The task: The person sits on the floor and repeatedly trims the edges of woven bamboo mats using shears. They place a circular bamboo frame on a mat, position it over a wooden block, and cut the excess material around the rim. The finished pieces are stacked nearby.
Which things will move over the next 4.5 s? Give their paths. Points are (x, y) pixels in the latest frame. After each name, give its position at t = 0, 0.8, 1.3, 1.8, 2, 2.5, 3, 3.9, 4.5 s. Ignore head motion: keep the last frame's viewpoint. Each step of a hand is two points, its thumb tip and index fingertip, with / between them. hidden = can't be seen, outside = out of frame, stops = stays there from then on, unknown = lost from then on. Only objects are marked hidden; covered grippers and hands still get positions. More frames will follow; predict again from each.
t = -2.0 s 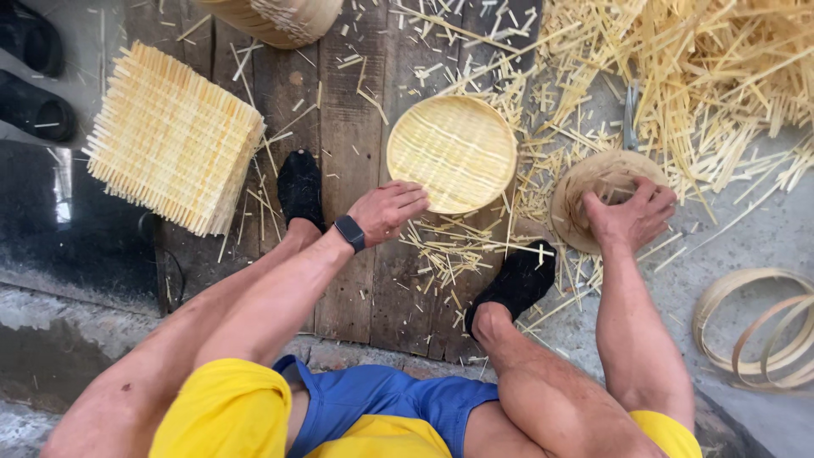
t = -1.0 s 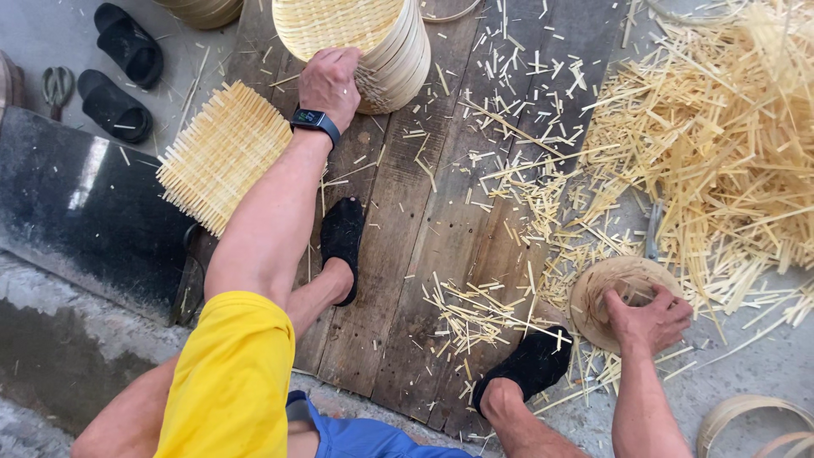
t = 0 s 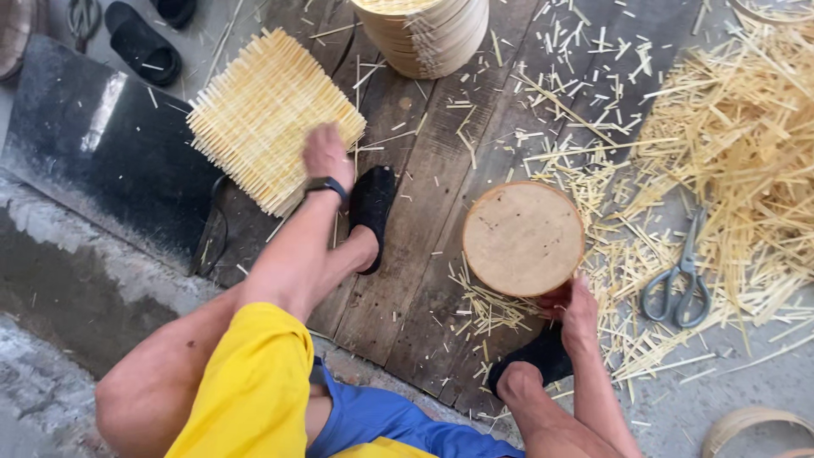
round wooden mold block: (523, 238) (518, 263) hidden hidden hidden hidden hidden hidden hidden
woven bamboo mat: (273, 117) (491, 190) (518, 230) (509, 221) (505, 217) (515, 226) (529, 238) stops
thin bamboo ring: outside outside outside outside outside (809, 381) (624, 281) (573, 231) (522, 218)
left hand: (351, 156)/(337, 121) (461, 246)/(485, 230) (469, 220)/(459, 202) (471, 221)/(467, 202) (470, 218)/(465, 198) (478, 214)/(459, 170) (579, 216)/(599, 241) (523, 225)/(523, 207) (466, 195)/(466, 184)
right hand: (582, 273)/(552, 282) (609, 279)/(577, 270) (567, 269)/(573, 264) (773, 413)/(813, 446) outside (788, 423)/(779, 411) outside/(783, 360) (699, 263)/(658, 265) (583, 248)/(595, 240)

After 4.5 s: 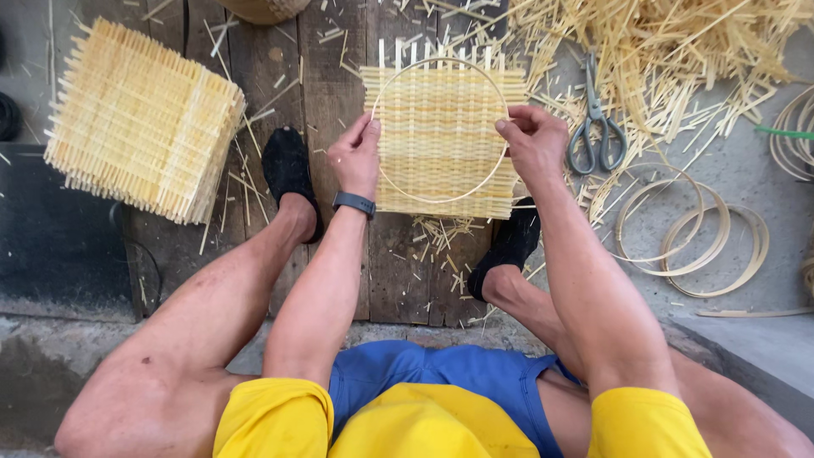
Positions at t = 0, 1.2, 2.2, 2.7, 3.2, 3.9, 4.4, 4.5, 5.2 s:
round wooden mold block: hidden hidden hidden hidden hidden (434, 143) (452, 126) (451, 129) (455, 145)
woven bamboo mat: (443, 137) (443, 137) (445, 136) (441, 155) (452, 159) (438, 165) (453, 138) (454, 142) (452, 158)
thin bamboo ring: (440, 130) (448, 146) (448, 161) (441, 178) (449, 169) hidden hidden hidden hidden
gray metal shears: (594, 117) (594, 117) (594, 117) (594, 117) (594, 117) (573, 128) (569, 173) (564, 170) (520, 145)
left hand: (374, 120)/(369, 110) (387, 156)/(376, 149) (442, 76)/(441, 79) (435, 78)/(424, 96) (435, 91)/(415, 117) (402, 193)/(413, 161) (467, 158)/(455, 110) (464, 162)/(462, 120) (468, 176)/(460, 110)
right hand: (500, 125)/(508, 113) (503, 145)/(511, 135) (433, 159)/(437, 107) (461, 84)/(468, 122) (536, 85)/(527, 107) (562, 172)/(587, 156) (550, 192)/(561, 196) (548, 187)/(564, 195) (533, 153)/(552, 146)

